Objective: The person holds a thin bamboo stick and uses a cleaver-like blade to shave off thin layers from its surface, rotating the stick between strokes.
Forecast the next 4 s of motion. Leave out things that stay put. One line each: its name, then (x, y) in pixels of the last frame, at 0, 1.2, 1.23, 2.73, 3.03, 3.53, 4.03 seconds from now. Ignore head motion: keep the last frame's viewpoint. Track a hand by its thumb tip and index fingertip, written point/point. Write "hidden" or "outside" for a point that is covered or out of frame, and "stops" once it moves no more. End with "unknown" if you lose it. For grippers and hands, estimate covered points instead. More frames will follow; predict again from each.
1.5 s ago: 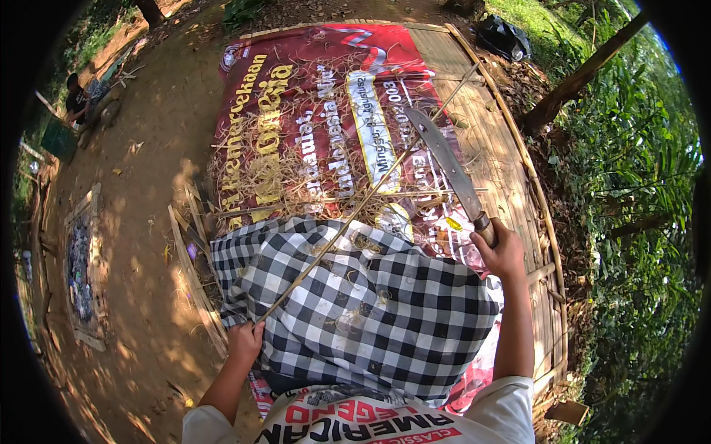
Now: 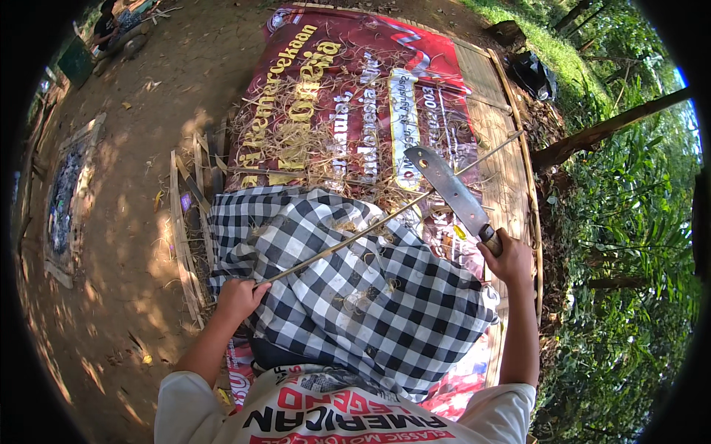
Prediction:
wooden-handled cleaver: (460, 201) (405, 220) (393, 227) (435, 251) (469, 244) (465, 255) (466, 258)
thin bamboo stick: (391, 216) (388, 211) (386, 212) (396, 250) (407, 239) stops
left hand: (269, 286)/(252, 292) (257, 285)/(238, 295) (256, 285)/(238, 294) (257, 281)/(233, 287) stops
right hand: (480, 246)/(497, 242) (423, 257)/(440, 247) (413, 261)/(429, 250) (423, 314)/(419, 303) (451, 305)/(445, 293) (446, 321)/(439, 307) (445, 320)/(439, 307)

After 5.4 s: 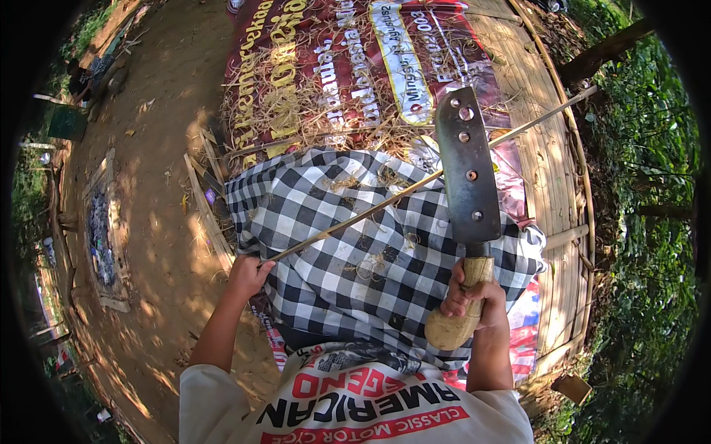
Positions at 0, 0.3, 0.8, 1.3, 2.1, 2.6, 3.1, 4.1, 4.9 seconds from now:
wooden-handled cleaver: (472, 209) (425, 237) (408, 239) (401, 247) (402, 248) (445, 235) (398, 251) (414, 239) (435, 228)
thin bamboo stick: (424, 181) (423, 194) (426, 193) (423, 200) (424, 205) (429, 189) (419, 191) (416, 186) (411, 162)
right hand: (468, 296)/(457, 278) (440, 313)/(427, 299) (424, 318)/(412, 303) (428, 321)/(416, 307) (428, 325)/(409, 313) (446, 322)/(432, 305) (425, 327)/(408, 314) (427, 319)/(414, 302) (450, 311)/(433, 297)

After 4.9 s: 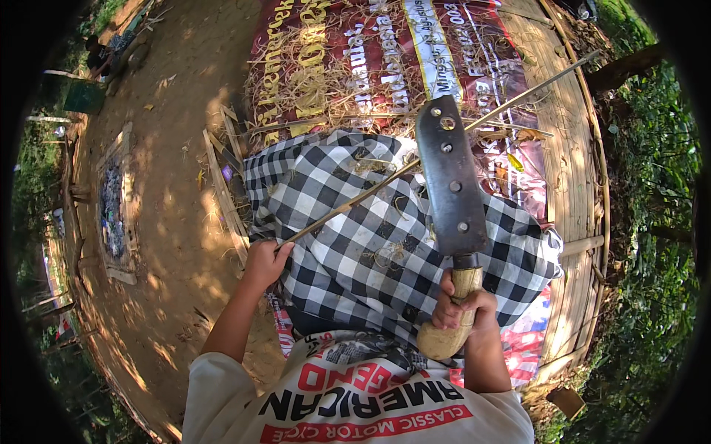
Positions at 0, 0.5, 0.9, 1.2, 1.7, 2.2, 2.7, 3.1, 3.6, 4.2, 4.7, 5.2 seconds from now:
wooden-handled cleaver: (458, 220) (448, 226) (399, 241) (401, 243) (421, 235) (395, 247) (388, 245) (386, 250) (408, 239) (439, 232) (502, 224) (538, 217)
thin bamboo stick: (435, 152) (436, 153) (439, 148) (440, 157) (438, 155) (441, 154) (443, 153) (443, 153) (440, 150) (436, 147) (282, 40) (425, 179)
right hand: (466, 307)/(450, 290) (461, 311)/(444, 295) (429, 323)/(411, 308) (434, 318)/(412, 308) (433, 319)/(419, 304) (435, 321)/(411, 312) (426, 320)/(406, 309) (426, 323)/(408, 312) (433, 320)/(415, 304) (446, 317)/(434, 297) (481, 301)/(473, 280) (486, 300)/(491, 279)

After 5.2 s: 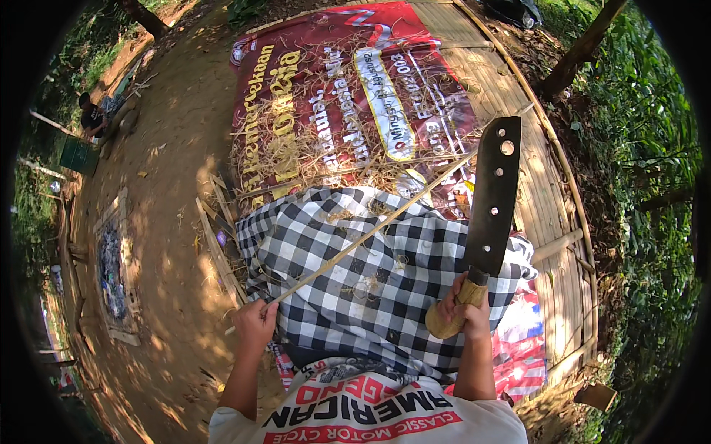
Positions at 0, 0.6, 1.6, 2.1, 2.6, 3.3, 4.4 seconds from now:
wooden-handled cleaver: (489, 226) (424, 217) (365, 252) (400, 236) (478, 191) (370, 243) (406, 200)
thin bamboo stick: (389, 220) (394, 188) (404, 192) (397, 187) (386, 180) (376, 186) (389, 193)
left hand: (275, 302)/(262, 316) (284, 311)/(278, 320) (286, 310)/(281, 321) (284, 308)/(279, 321) (283, 309)/(280, 317) (285, 317)/(281, 319) (287, 315)/(282, 318)
right hand: (457, 310)/(458, 290) (424, 294)/(427, 281) (402, 280)/(420, 254) (434, 267)/(456, 244) (492, 244)/(514, 234) (404, 275)/(424, 253) (436, 238)/(456, 218)

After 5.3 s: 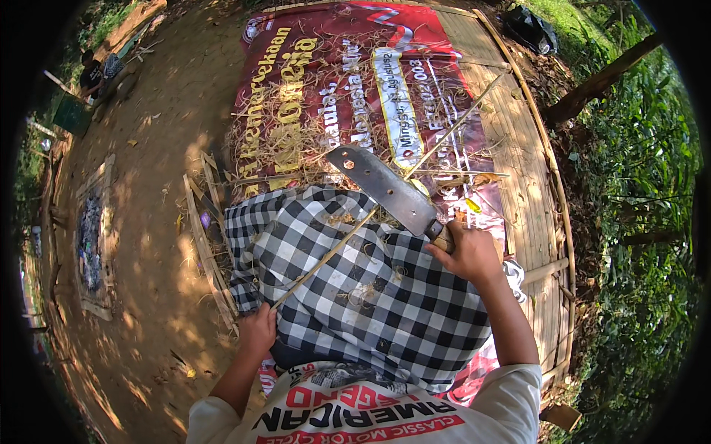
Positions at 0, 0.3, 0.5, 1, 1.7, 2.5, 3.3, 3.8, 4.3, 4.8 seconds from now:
wooden-handled cleaver: (407, 204) (371, 250) (425, 198) (391, 233) (409, 220) (447, 195) (447, 196) (503, 175) (404, 243) (436, 217)
thin bamboo stick: (391, 193) (395, 197) (395, 203) (397, 200) (400, 203) (407, 216) (407, 218) (416, 229) (418, 221) (416, 216)
right hand: (428, 249)/(453, 235) (407, 275)/(432, 253) (449, 239)/(471, 228) (426, 261)/(450, 242) (440, 251)/(464, 236) (466, 237)/(489, 228) (467, 240)/(490, 232) (510, 223)/(531, 225) (436, 276)/(459, 259) (458, 262)/(482, 250)

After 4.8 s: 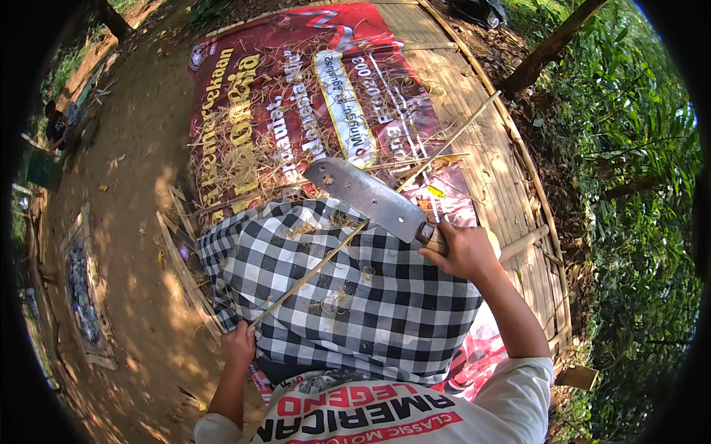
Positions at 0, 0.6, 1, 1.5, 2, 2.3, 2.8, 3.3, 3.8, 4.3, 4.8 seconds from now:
wooden-handled cleaver: (391, 211) (387, 208) (470, 155) (376, 218) (486, 155) (530, 157) (515, 169) (416, 157) (407, 164) (424, 182) (398, 204)
thin bamboo stick: (378, 212) (371, 212) (381, 220) (369, 206) (383, 216) (384, 221) (341, 170) (350, 186) (366, 198) (363, 211) (357, 230)
right hand: (422, 252)/(446, 235) (422, 247)/(442, 225) (477, 202)/(499, 204) (415, 248)/(433, 222) (494, 199)/(512, 210) (523, 188)/(530, 204) (502, 199)/(499, 211) (411, 218)/(416, 220) (403, 224)/(409, 224) (428, 228)/(419, 225) (401, 261)/(396, 247)

